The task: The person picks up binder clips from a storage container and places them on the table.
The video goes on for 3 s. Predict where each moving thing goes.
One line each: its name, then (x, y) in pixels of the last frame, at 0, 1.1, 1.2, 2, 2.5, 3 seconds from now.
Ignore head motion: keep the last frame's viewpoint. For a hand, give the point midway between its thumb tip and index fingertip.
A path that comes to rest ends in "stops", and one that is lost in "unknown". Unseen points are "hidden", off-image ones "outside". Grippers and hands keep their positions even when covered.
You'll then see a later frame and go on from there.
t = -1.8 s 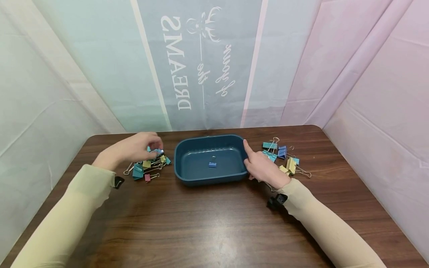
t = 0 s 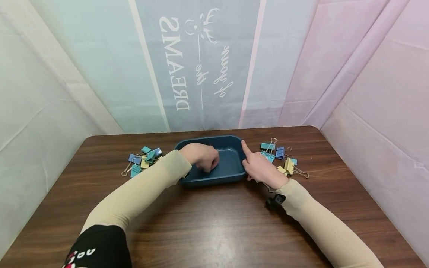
small blue binder clip: hidden (189, 144) (179, 145) (145, 159) hidden hidden
left hand: (211, 171) (187, 145) (178, 146) (147, 167) (151, 164) unknown

